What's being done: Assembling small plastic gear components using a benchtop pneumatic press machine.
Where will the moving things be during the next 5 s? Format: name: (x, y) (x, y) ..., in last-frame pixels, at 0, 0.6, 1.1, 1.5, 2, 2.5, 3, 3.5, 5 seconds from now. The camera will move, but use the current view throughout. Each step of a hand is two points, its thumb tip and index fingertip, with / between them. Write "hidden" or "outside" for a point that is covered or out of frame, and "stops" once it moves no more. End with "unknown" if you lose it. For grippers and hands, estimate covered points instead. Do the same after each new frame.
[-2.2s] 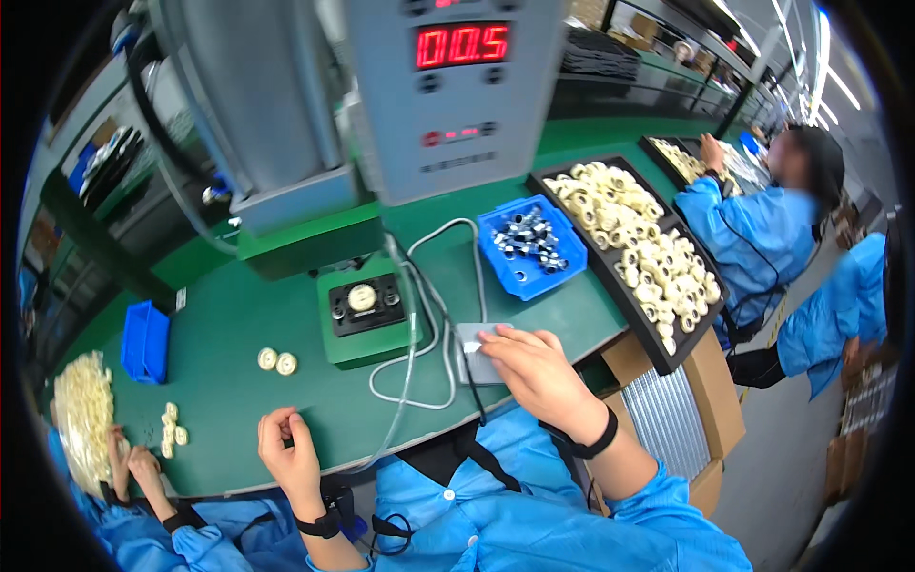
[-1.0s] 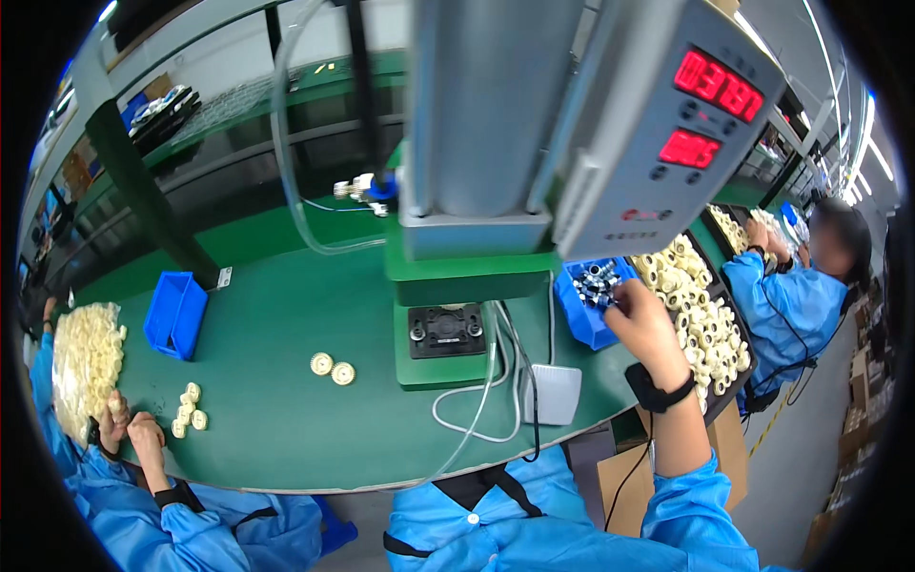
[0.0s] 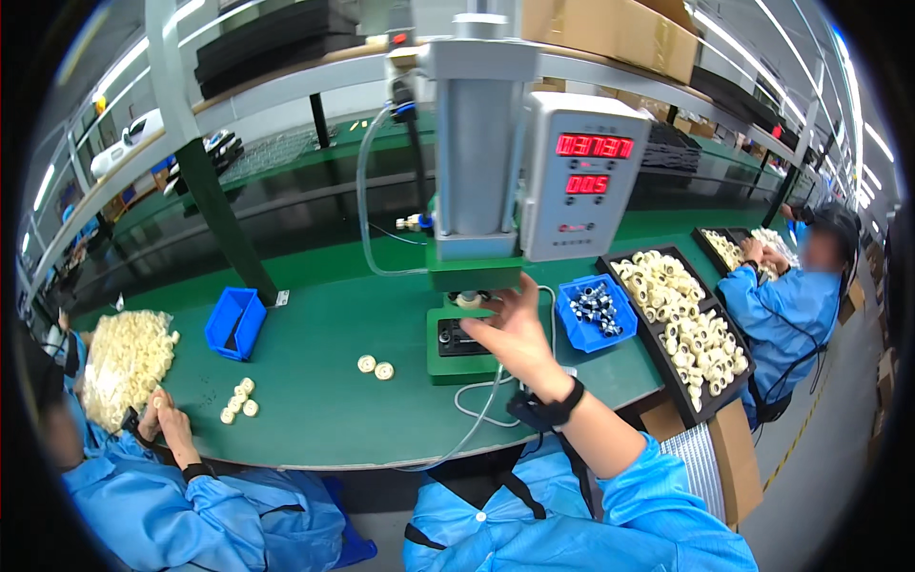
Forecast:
cream plastic gear: (467, 299) (564, 326) (705, 362) hidden hidden hidden hidden hidden hidden
bunch of cream plastic gears: (239, 400) (239, 400) (239, 400) (239, 400) (239, 400) (244, 407) (243, 401) (290, 418) (405, 381)
small metal bushing: (553, 323) (567, 295) (709, 336) (612, 389) hidden hidden hidden hidden hidden
left hand: (203, 431)/(205, 438) (180, 414)/(180, 422) (314, 489)/(310, 494) (383, 535)/(381, 538) (309, 428)/(297, 414) (244, 404)/(234, 396) (252, 398)/(231, 388) (316, 424)/(291, 399) (429, 392)/(397, 360)
right hand: (470, 321)/(508, 270) (547, 334)/(576, 293) (686, 358)/(710, 339) (607, 392)/(612, 391) (611, 368)/(609, 372) (604, 374)/(604, 378) (601, 376)/(601, 380) (594, 382)/(596, 381) (604, 373)/(604, 379)

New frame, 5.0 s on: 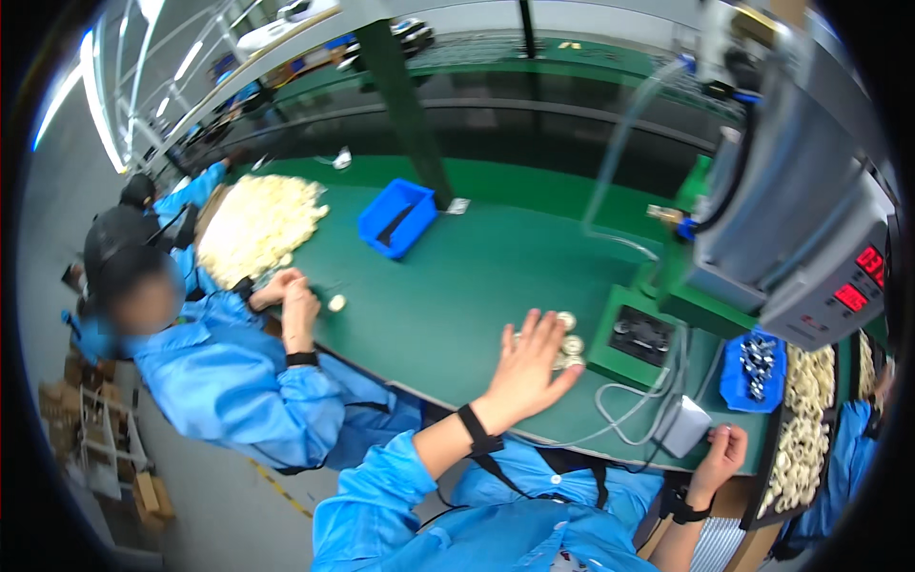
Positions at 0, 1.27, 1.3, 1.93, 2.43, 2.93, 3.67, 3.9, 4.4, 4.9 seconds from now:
cream plastic gear: hidden (493, 366) (497, 369) (616, 365) (636, 328) (639, 328) (639, 328) (639, 328) hidden hidden
small metal bushing: hidden (716, 431) (717, 432) (721, 426) (718, 431) (662, 340) hidden hidden hidden hidden
left hand: (572, 369)/(556, 322) (493, 384)/(490, 366) (495, 385)/(492, 368) (606, 382)/(610, 353) (631, 341)/(627, 317) (599, 347)/(602, 309) (477, 365)/(480, 360) (473, 365)/(477, 359) (482, 362)/(485, 358) (547, 375)/(552, 362)
right hand: (723, 428)/(720, 433) (713, 435)/(715, 437) (713, 436)/(715, 437) (714, 431)/(716, 431) (715, 436)/(719, 430) (674, 348)/(662, 331) (683, 409)/(688, 380) (670, 438)/(680, 418) (728, 374)/(731, 371) (736, 378)/(740, 376)

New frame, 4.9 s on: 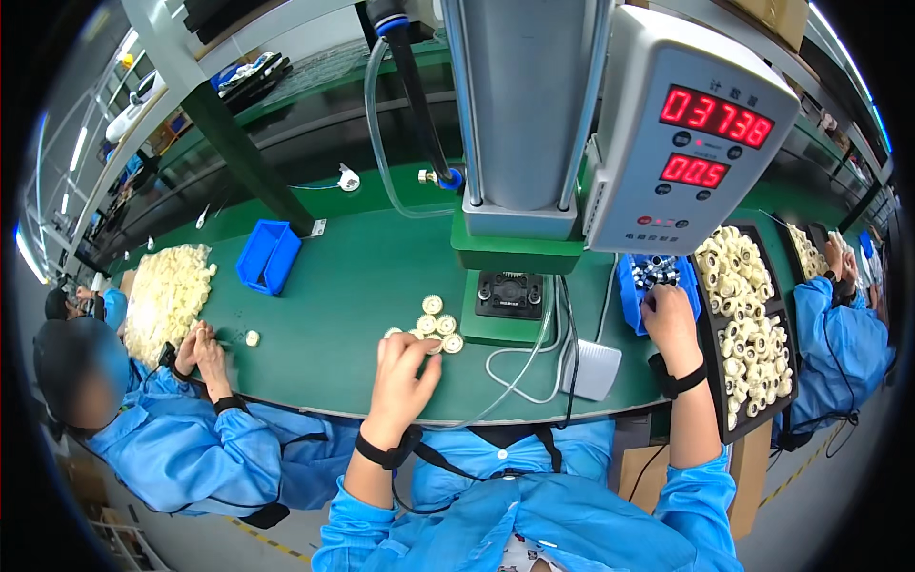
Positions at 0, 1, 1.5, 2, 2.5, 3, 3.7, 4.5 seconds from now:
cream plastic gear: hidden (540, 305) (742, 358) hidden hidden hidden hidden hidden
cream plastic gear: (452, 343) (450, 343) (489, 318) (506, 289) (507, 288) (508, 287) (508, 287) hidden
cream plastic gear: (393, 335) (393, 335) (393, 335) (393, 335) (393, 335) (393, 335) (393, 338) (438, 348)
small metal bushing: (650, 293) (565, 277) (760, 346) (648, 347) hidden hidden hidden hidden
left hand: (436, 359)/(435, 346) (448, 357)/(443, 333) (488, 333)/(484, 304) (507, 302)/(501, 273) (422, 353)/(415, 335) (408, 381)/(408, 370) (394, 359)/(388, 339) (442, 362)/(428, 340)
right hand: (649, 304)/(653, 301) (538, 324)/(571, 276) (733, 356)/(754, 344) (646, 351)/(638, 346) (531, 282)/(522, 265) (565, 343)/(561, 310) (655, 326)/(657, 317) (634, 303)/(640, 302)

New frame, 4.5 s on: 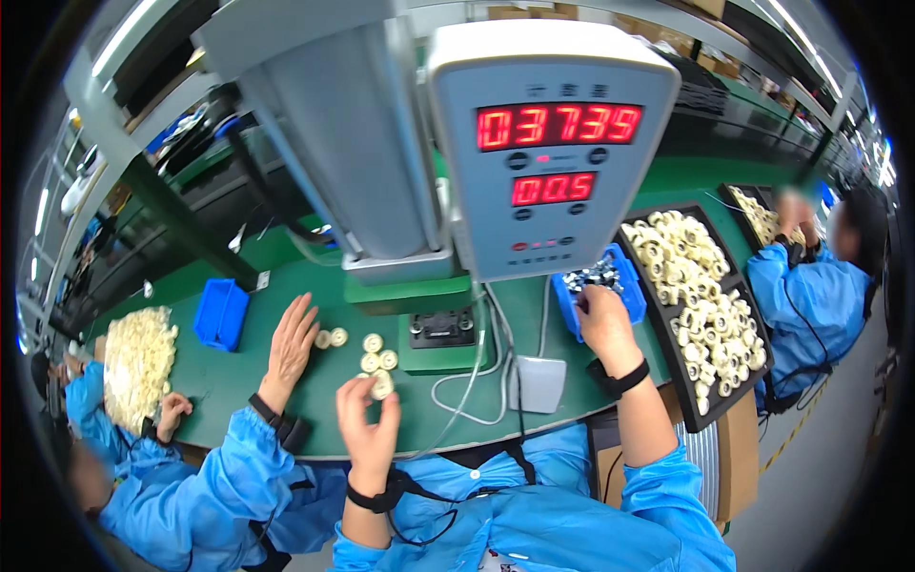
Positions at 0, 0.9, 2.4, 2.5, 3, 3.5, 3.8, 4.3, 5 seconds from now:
cream plastic gear: (380, 386) (429, 324) hidden (439, 319) (439, 319) (480, 338) (502, 348) (537, 364) hidden
left hand: (390, 397)/(373, 378) (446, 332)/(442, 301) (366, 414)/(365, 411) (365, 414)/(365, 410) (358, 416)/(359, 411) (359, 417)/(360, 412) (362, 419)/(361, 414) (361, 417)/(361, 413) (366, 412)/(365, 407)
right hand: (578, 308)/(583, 305) (439, 325)/(462, 265) (457, 308)/(439, 296) (476, 337)/(462, 313) (536, 399)/(546, 365) (582, 338)/(584, 327) (448, 351)/(462, 299) (531, 381)/(539, 349) (618, 363)/(630, 358)

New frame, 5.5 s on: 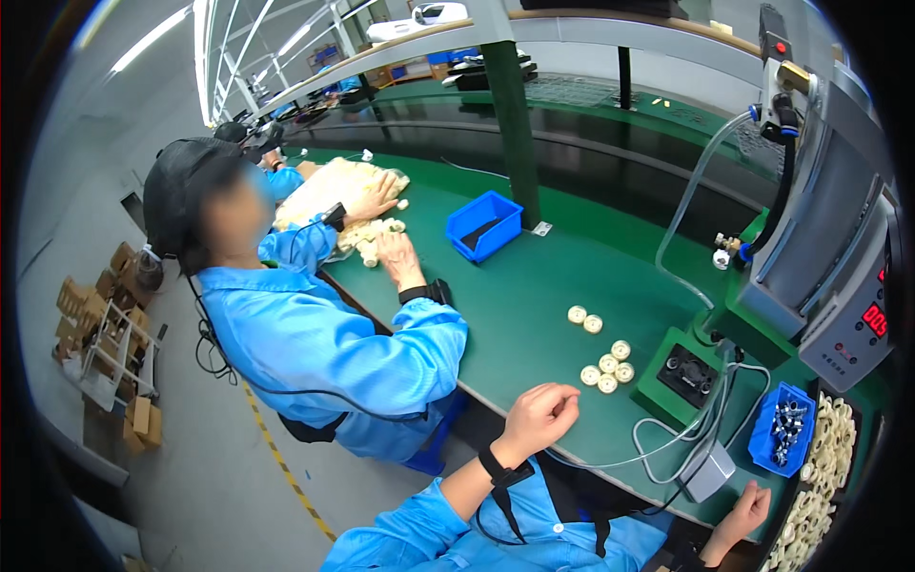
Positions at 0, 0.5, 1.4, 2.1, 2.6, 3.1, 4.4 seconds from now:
left hand: (574, 399)/(576, 394) (571, 397)/(573, 392) (571, 396)/(574, 390) (567, 397)/(571, 393) (571, 395)/(574, 388) (572, 393)/(574, 388) (579, 394)/(582, 370)

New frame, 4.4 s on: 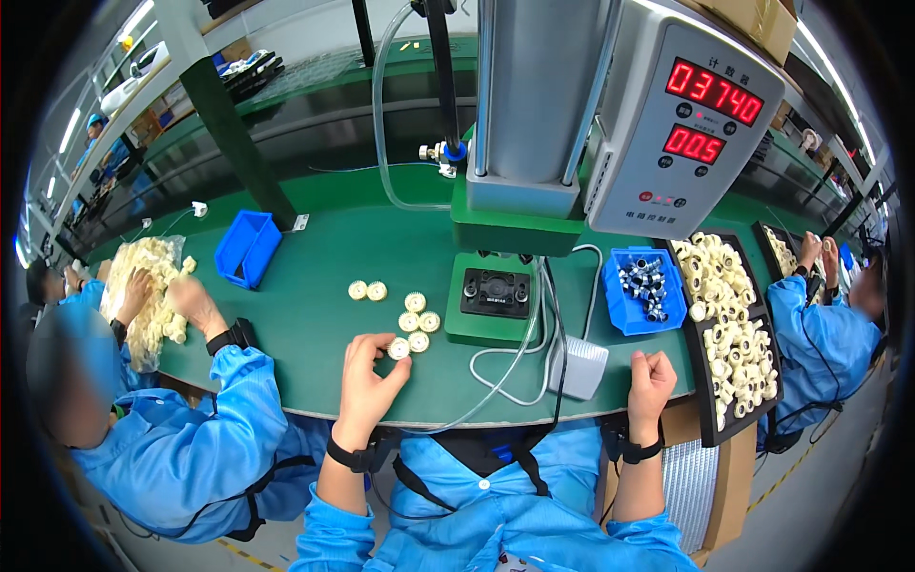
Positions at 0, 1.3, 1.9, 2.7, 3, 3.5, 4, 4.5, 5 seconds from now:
cream plastic gear: (399, 347) (498, 286) (498, 286) (498, 286) (498, 286) (498, 286) (498, 286) (498, 286) hidden
small metal bushing: hidden hidden (643, 283) (556, 300) hidden hidden hidden hidden hidden
left hand: (404, 362)/(393, 339) (468, 321)/(456, 282) (379, 366)/(381, 360) (391, 371)/(394, 366) (388, 373)/(391, 369) (349, 365)/(352, 362) (346, 366)/(349, 362) (483, 433)/(491, 420) (735, 390)/(729, 340)

